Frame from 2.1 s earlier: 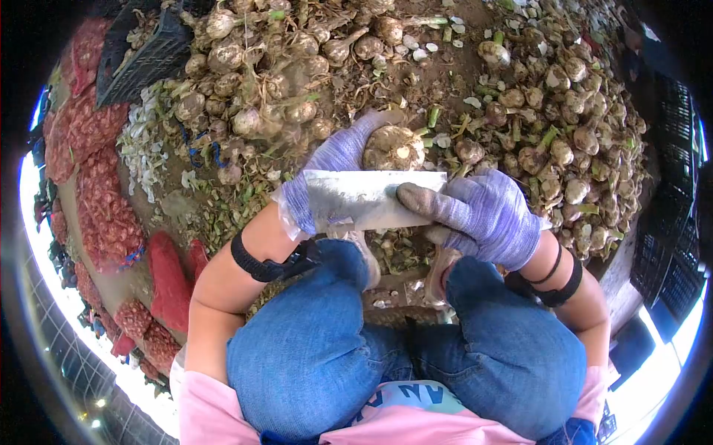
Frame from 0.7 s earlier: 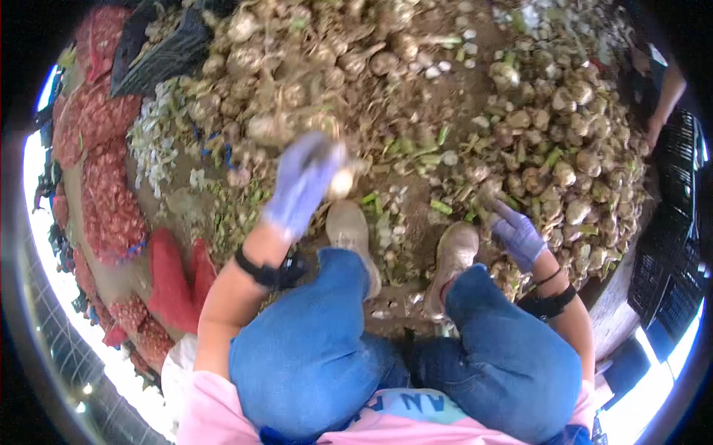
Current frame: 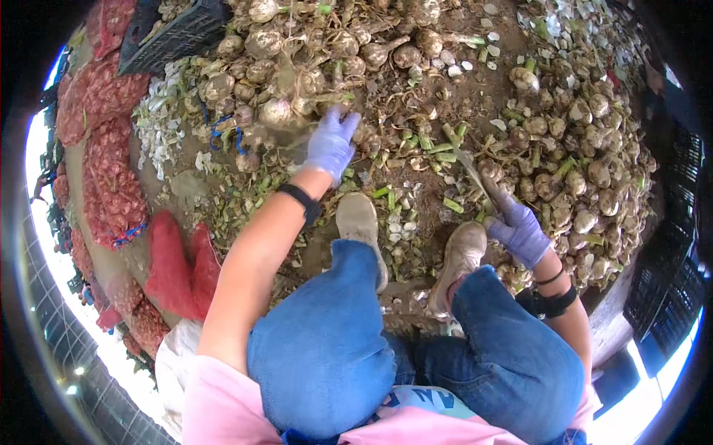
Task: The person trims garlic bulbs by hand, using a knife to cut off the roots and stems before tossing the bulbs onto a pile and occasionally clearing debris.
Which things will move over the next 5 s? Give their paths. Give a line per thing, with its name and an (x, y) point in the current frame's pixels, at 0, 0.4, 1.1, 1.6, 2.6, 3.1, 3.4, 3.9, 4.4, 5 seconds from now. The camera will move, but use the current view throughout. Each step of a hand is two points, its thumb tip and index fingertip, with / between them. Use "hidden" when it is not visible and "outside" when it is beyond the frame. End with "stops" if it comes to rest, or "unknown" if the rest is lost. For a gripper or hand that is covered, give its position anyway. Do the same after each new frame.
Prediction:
wide-bladed steel knife: (475, 175) (439, 190) (494, 151) (484, 192) (454, 173) (435, 197) (425, 206) (499, 157) (451, 172) (475, 164)
garlic bulb with dry skin: (335, 108) (419, 147) (443, 182) (449, 202) hidden hidden hidden hidden hidden hidden
small dirty garlic bulb: hidden hidden hidden hidden (413, 143) (436, 160) (444, 169) (428, 178) (435, 209) hidden
left hand: (346, 141)/(354, 114) (421, 193)/(422, 123) (450, 209)/(444, 144) (440, 245)/(428, 232) (421, 170)/(415, 126) (430, 165)/(446, 140) (446, 197)/(448, 154) (445, 212)/(440, 161) (450, 214)/(446, 204) (398, 166)/(412, 156)
right hand: (488, 223)/(488, 180) (474, 234)/(461, 184) (507, 201)/(508, 168) (509, 223)/(484, 188) (485, 211)/(474, 182) (471, 236)/(457, 192) (465, 243)/(446, 197) (511, 199)/(511, 165) (495, 220)/(477, 187) (480, 178)/(469, 162)

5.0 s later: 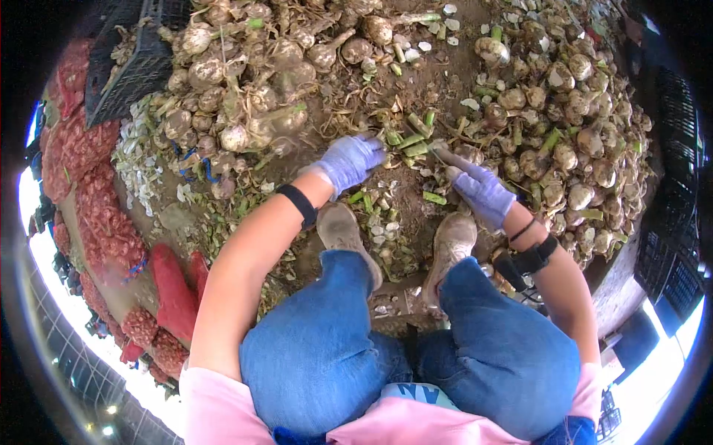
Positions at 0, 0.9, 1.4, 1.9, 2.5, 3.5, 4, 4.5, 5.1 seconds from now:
wide-bladed steel knife: (443, 157) (392, 171) (412, 212) (401, 183) (364, 168) (320, 246) (375, 186) (443, 196) (422, 177)
small brownish garlic bulb: (290, 119) (290, 119) (290, 119) (290, 119) (299, 171) (318, 199) (327, 242) (486, 236) hidden
clump of cut garlic stems and scraps: (409, 139) (409, 139) (414, 156) (233, 231) (222, 232) stops
left hand: (366, 169)/(380, 156) (334, 141)/(328, 132) (422, 156)/(433, 129) (251, 238)/(238, 219) (313, 195)/(297, 152) (299, 183)/(366, 197) (353, 272)/(343, 251) (373, 250)/(377, 159) (250, 158)/(234, 119)
right hand: (449, 173)/(438, 155) (414, 193)/(408, 174) (439, 232)/(430, 206) (416, 204)/(410, 185) (379, 200)/(378, 165) (378, 262)/(327, 235) (424, 229)/(407, 185) (437, 208)/(426, 187) (436, 205)/(426, 172)

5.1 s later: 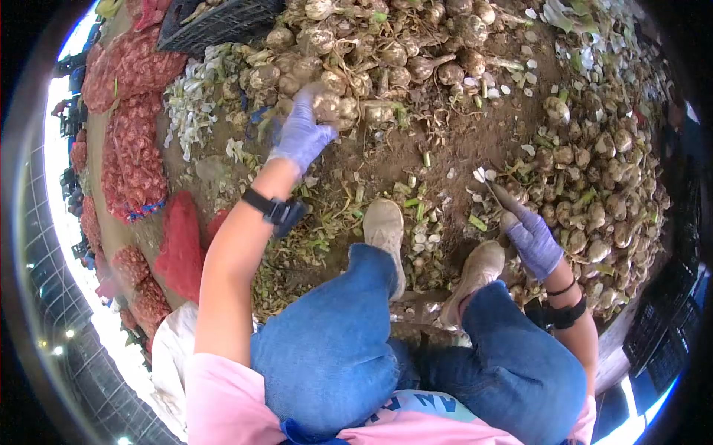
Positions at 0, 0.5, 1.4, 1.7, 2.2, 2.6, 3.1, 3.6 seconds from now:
wide-bladed steel knife: (495, 194) (507, 158) (502, 136) (511, 127) (424, 230) (438, 228) (519, 199) (499, 199)
large pale garlic bulb: (325, 108) (456, 164) (487, 204) (462, 171) (469, 184) (463, 194) (441, 222) (391, 176)
left hand: (338, 131)/(336, 91) (463, 203)/(454, 125) (475, 234)/(489, 166) (480, 219)/(461, 134) (473, 253)/(480, 157) (465, 242)/(470, 168) (441, 255)/(453, 226) (378, 138)/(387, 149)
right hand: (503, 218)/(496, 192) (490, 218)/(506, 153) (496, 215)/(509, 145) (520, 211)/(528, 147) (473, 272)/(457, 227) (474, 254)/(464, 218) (525, 226)/(516, 187) (509, 229)/(507, 201)

